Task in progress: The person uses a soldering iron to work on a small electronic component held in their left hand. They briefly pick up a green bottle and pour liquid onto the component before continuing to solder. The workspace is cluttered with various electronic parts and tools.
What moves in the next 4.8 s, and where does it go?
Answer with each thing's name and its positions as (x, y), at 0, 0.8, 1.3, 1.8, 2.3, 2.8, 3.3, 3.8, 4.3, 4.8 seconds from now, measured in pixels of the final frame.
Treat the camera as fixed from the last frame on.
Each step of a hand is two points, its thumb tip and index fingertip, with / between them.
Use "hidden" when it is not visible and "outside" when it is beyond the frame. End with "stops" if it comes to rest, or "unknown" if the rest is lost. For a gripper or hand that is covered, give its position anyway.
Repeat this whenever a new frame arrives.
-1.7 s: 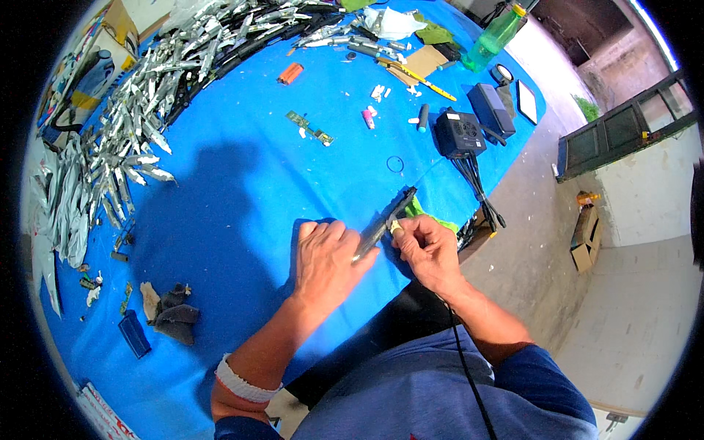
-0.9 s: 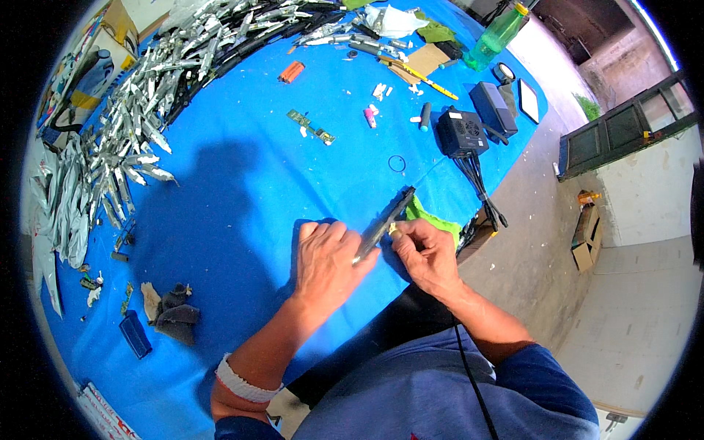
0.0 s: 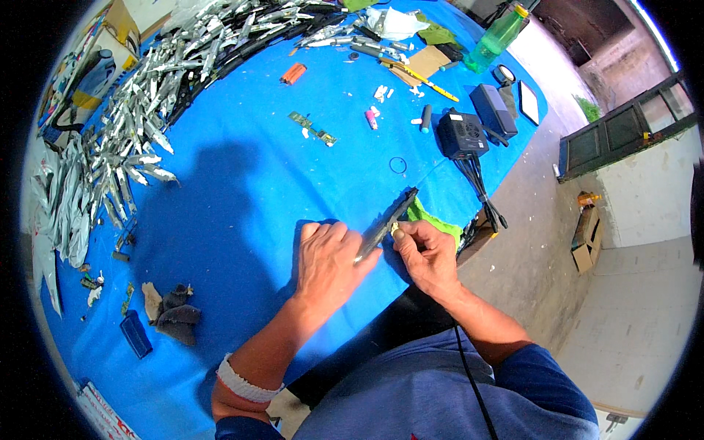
small hand tool with taped handle: (396, 230) (395, 231) (390, 236) (393, 228) (395, 229) (388, 235) (390, 232) (386, 235) (384, 239) (388, 232)

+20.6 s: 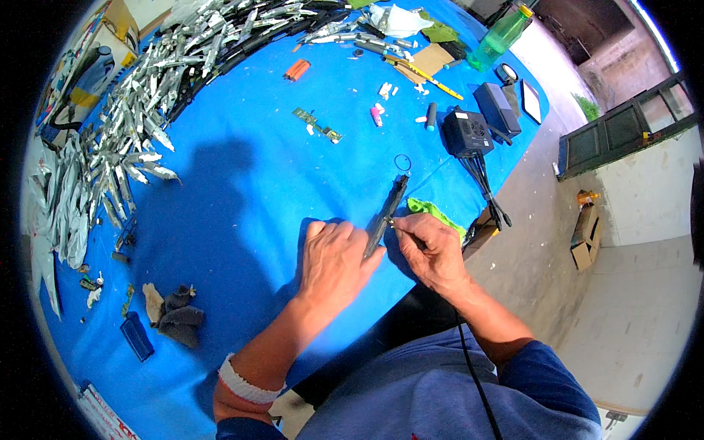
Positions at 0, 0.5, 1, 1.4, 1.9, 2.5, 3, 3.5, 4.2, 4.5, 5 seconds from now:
long black plastic part: hidden (387, 217) (386, 216) (387, 215) (385, 215) (386, 217) (384, 214) (380, 218) (378, 220) (372, 213) (355, 218)
small hand tool with taped handle: (393, 223) (390, 233) (392, 227) (391, 227) (388, 234) (385, 239) (383, 236) (387, 236) (370, 243) (367, 230) (352, 240)
right hand: (398, 233)/(397, 225) (396, 243)/(394, 235) (397, 235)/(398, 228) (396, 236)/(400, 235) (392, 244)/(396, 242) (390, 249)/(392, 244) (390, 243)/(389, 239) (394, 247)/(388, 237) (379, 251)/(372, 238) (374, 239)/(370, 227) (358, 247)/(356, 236)

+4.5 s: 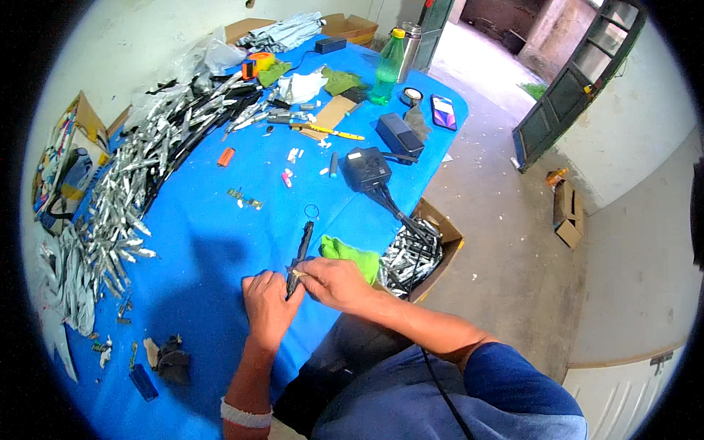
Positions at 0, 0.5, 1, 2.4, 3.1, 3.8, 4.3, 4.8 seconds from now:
long black plastic part: (300, 258) (289, 265) (298, 274) (301, 268) (300, 265) stops
small hand tool with taped handle: (297, 273) (286, 283) (298, 260) (311, 270) stops
left hand: (298, 286)/(284, 295) (291, 292)/(274, 303) (306, 296)/(287, 306) stops
right hand: (304, 279)/(299, 270) (292, 288)/(289, 279) (306, 266)/(301, 254) (315, 275)/(317, 267) stops

